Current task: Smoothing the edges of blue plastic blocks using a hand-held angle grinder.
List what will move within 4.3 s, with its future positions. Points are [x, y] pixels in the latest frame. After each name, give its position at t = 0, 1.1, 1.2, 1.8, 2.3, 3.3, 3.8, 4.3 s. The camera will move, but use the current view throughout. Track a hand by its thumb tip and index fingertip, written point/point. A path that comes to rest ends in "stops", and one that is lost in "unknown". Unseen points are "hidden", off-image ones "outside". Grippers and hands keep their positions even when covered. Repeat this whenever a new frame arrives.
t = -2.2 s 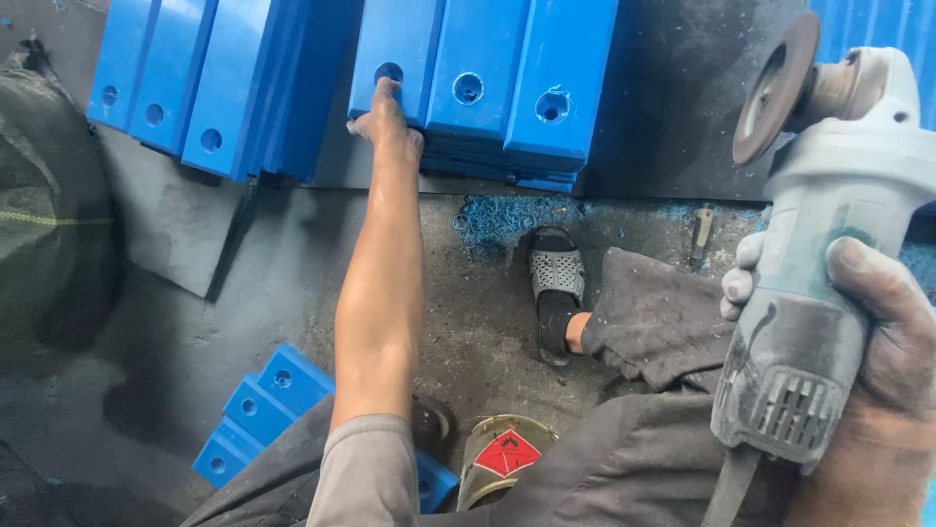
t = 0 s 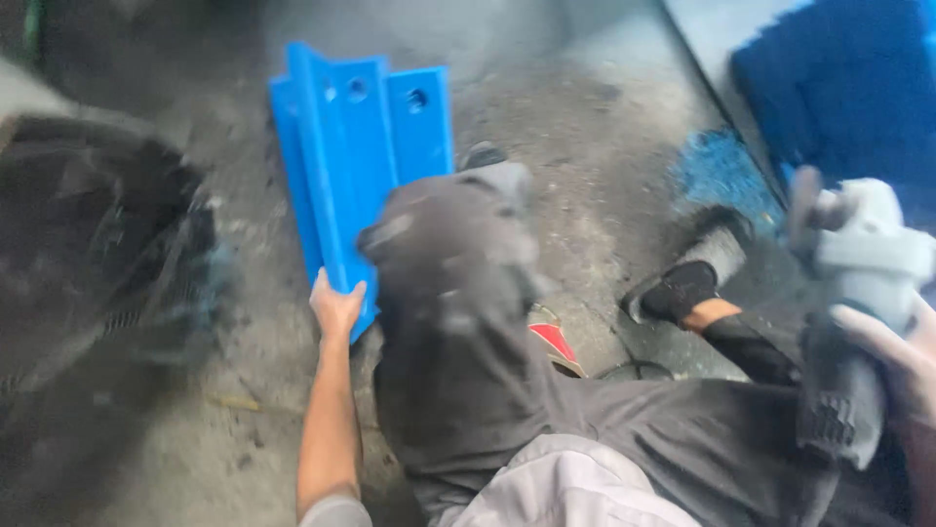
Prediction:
grey angle grinder: hidden [694, 143] [657, 131] [466, 180] [668, 135] [776, 111] [661, 125] [585, 139]
long blue plastic block with holes: [331, 183] [550, 116] [547, 132] [539, 121] [539, 124] [565, 124] [555, 130] [543, 127]
left hand: [355, 278]/[338, 272] [439, 178]/[416, 145] [445, 181]/[424, 157] [437, 176]/[413, 162] [445, 171]/[426, 165] stops

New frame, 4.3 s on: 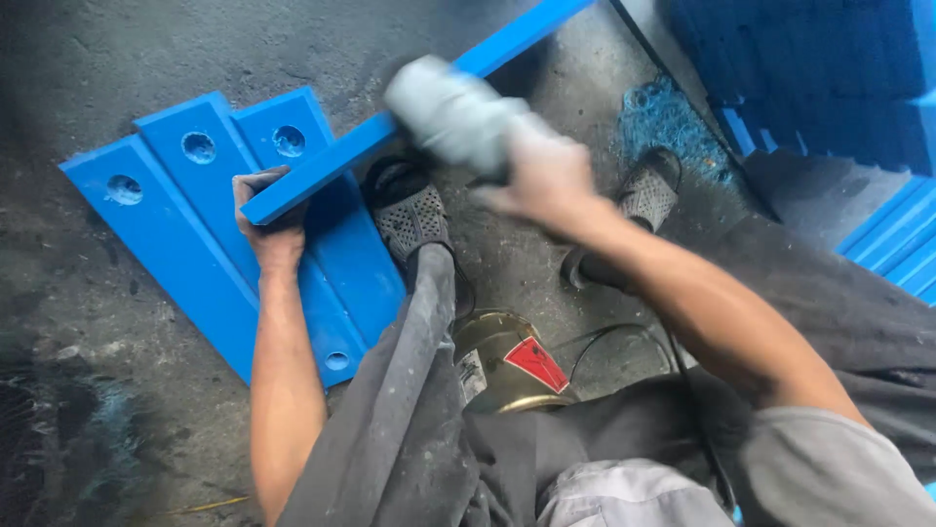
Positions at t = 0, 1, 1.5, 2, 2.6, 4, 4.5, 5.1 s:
grey angle grinder: [486, 135] [381, 200] [627, 100] [757, 163] [860, 342] outside outside outside
long blue plastic block with holes: [424, 100] [442, 147] [429, 148] [488, 147] [784, 174] [733, 350] [707, 367] [690, 370]
left hand: [310, 182]/[282, 181] [302, 202]/[293, 186] [293, 206]/[284, 192] [320, 229]/[301, 224] [741, 176]/[768, 138] [709, 365]/[713, 322] [713, 379]/[710, 340] [705, 372]/[707, 337]
right hand: [483, 193]/[513, 139] [379, 250]/[367, 186] [595, 141]/[612, 83] [729, 180]/[733, 138] [852, 361]/[855, 297] [920, 523]/outside outside outside

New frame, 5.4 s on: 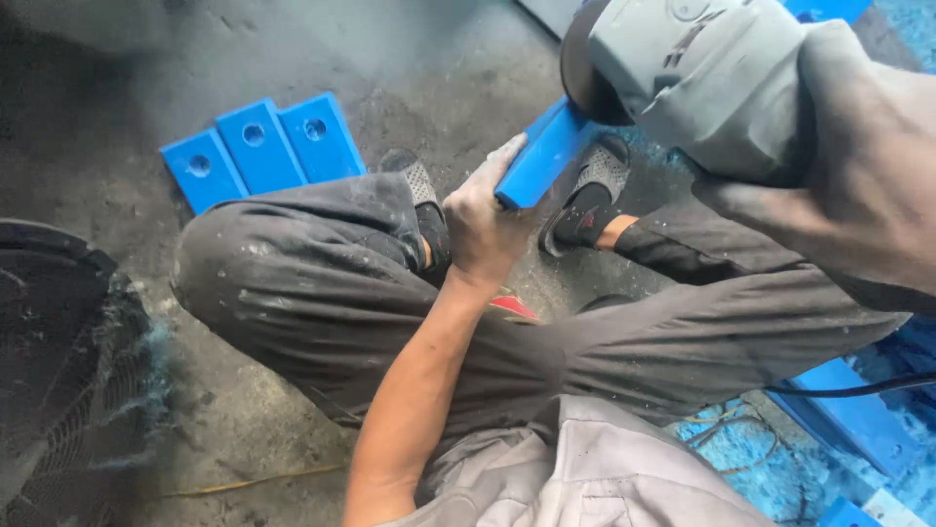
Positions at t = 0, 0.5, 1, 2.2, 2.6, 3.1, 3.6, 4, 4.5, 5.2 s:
grey angle grinder: [753, 110] [716, 140] [736, 113] [725, 140] [756, 90] [762, 100] [787, 92] [818, 159] [761, 202] [703, 214]
long blue plastic block with holes: [544, 154] [526, 165] [540, 156] [535, 173] [540, 143] [540, 152] [546, 144] [498, 186] [476, 41] [441, 118]
left hand: [542, 174]/[516, 130] [541, 173]/[515, 126] [542, 179]/[516, 131] [545, 180]/[519, 138] [543, 175]/[516, 138] [548, 175]/[518, 138] [553, 171]/[523, 136] [515, 215]/[493, 191] [495, 63]/[474, 33] [423, 137]/[428, 114]
right hand: [708, 196]/[779, 90] [720, 237]/[770, 109] [727, 212]/[784, 101] [722, 221]/[796, 118] [733, 184]/[807, 78] [732, 189]/[797, 76] [750, 181]/[799, 73] [810, 197]/[809, 132] [761, 211]/[732, 195] [702, 214]/[683, 206]

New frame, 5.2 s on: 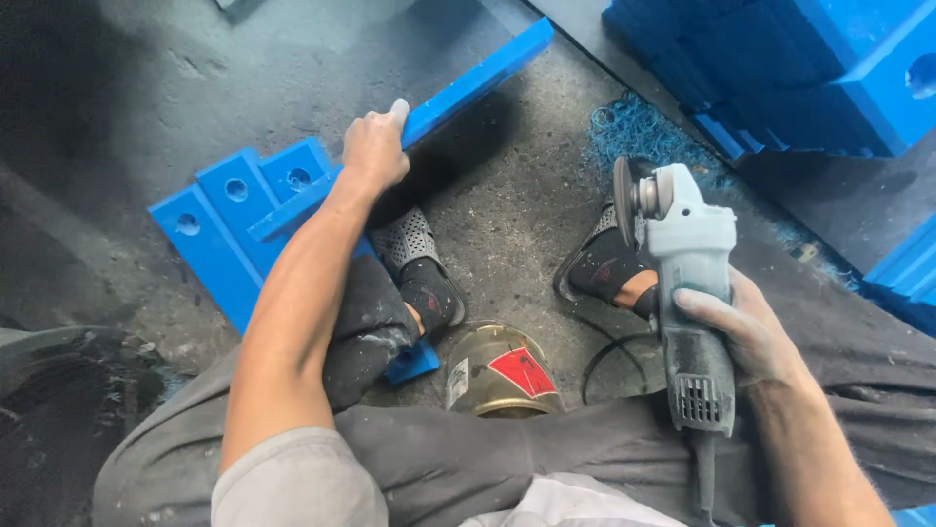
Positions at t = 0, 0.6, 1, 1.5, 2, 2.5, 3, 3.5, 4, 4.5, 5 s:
grey angle grinder: [692, 290] [633, 233] [564, 122] [546, 129] [355, 251] [360, 260] [366, 254] [352, 261] [466, 201] [385, 237] [378, 241]
long blue plastic block with holes: [412, 126] [421, 135] [407, 156] [406, 177] [409, 182] [411, 183] [408, 189] [416, 184] [408, 181] [425, 176] [427, 177]
left hand: [393, 148]/[397, 122] [309, 241]/[309, 200] [325, 243]/[284, 230] [345, 234]/[314, 240] [358, 235]/[323, 230] [364, 232]/[330, 229] [366, 234]/[329, 232] [371, 236]/[334, 231] [365, 235]/[332, 236] [375, 236]/[338, 234] [375, 236]/[341, 234]
right hand: [688, 297]/[673, 268] [612, 252]/[613, 220] [544, 157]/[585, 102] [528, 155]/[557, 102] [370, 287]/[361, 230] [379, 297]/[368, 244] [384, 293]/[374, 242] [368, 298]/[356, 246] [461, 236]/[468, 183] [393, 275]/[383, 222] [385, 281]/[386, 228]

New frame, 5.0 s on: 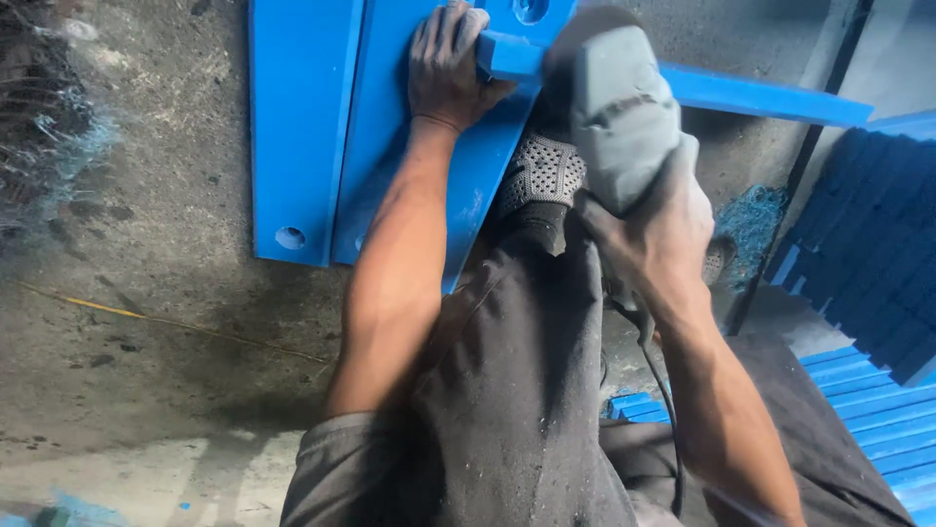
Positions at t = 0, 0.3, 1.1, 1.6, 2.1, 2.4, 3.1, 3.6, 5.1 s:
grey angle grinder: [629, 149] [627, 158] [585, 151] [769, 180] [713, 150] [775, 170] [776, 187] [697, 140] [629, 122]
long blue plastic block with holes: [680, 86] [678, 89] [687, 76] [660, 66] [625, 62] [631, 61] [627, 64] [599, 51] [682, 51]
left hand: [526, 71]/[479, 17] [525, 75]/[479, 15] [513, 68]/[469, 16] [520, 61]/[467, 16] [519, 57]/[464, 19] [510, 58]/[455, 23] [509, 57]/[459, 18] [494, 43]/[447, 24] [522, 31]/[477, 1]
right hand: [582, 198]/[660, 148] [581, 202]/[659, 154] [564, 210]/[643, 142] [716, 195]/[792, 180] [655, 181]/[731, 151] [729, 181]/[817, 158] [723, 191]/[813, 177] [660, 184]/[748, 149] [611, 180]/[682, 111]

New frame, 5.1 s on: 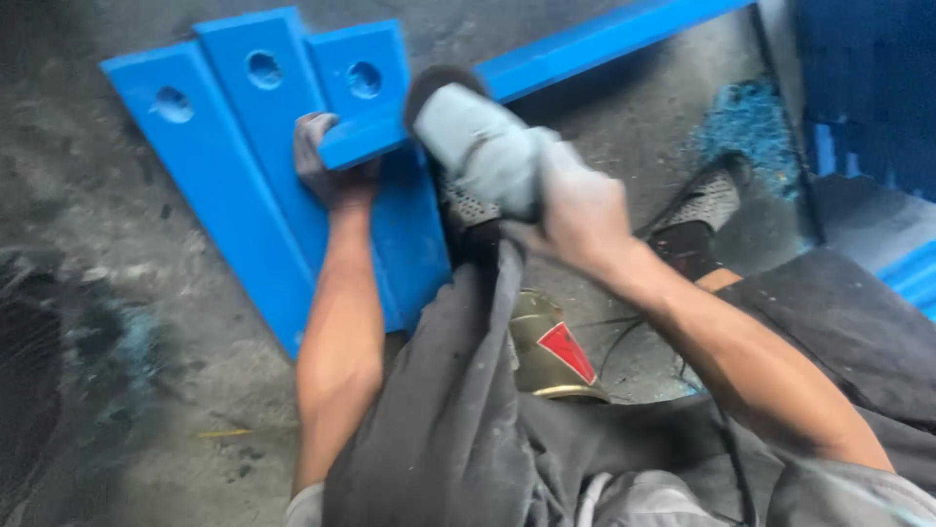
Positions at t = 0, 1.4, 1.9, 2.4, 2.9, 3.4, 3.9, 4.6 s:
grey angle grinder: [500, 165] hidden hidden hidden outside outside outside outside
long blue plastic block with holes: [544, 62] [546, 108] [550, 97] [559, 57] outside outside [863, 312] [903, 289]
left hand: [382, 126]/[336, 120] [435, 140]/[381, 118] [403, 123]/[359, 116] [381, 113]/[327, 90] outside outside [904, 318]/outside [893, 302]/outside

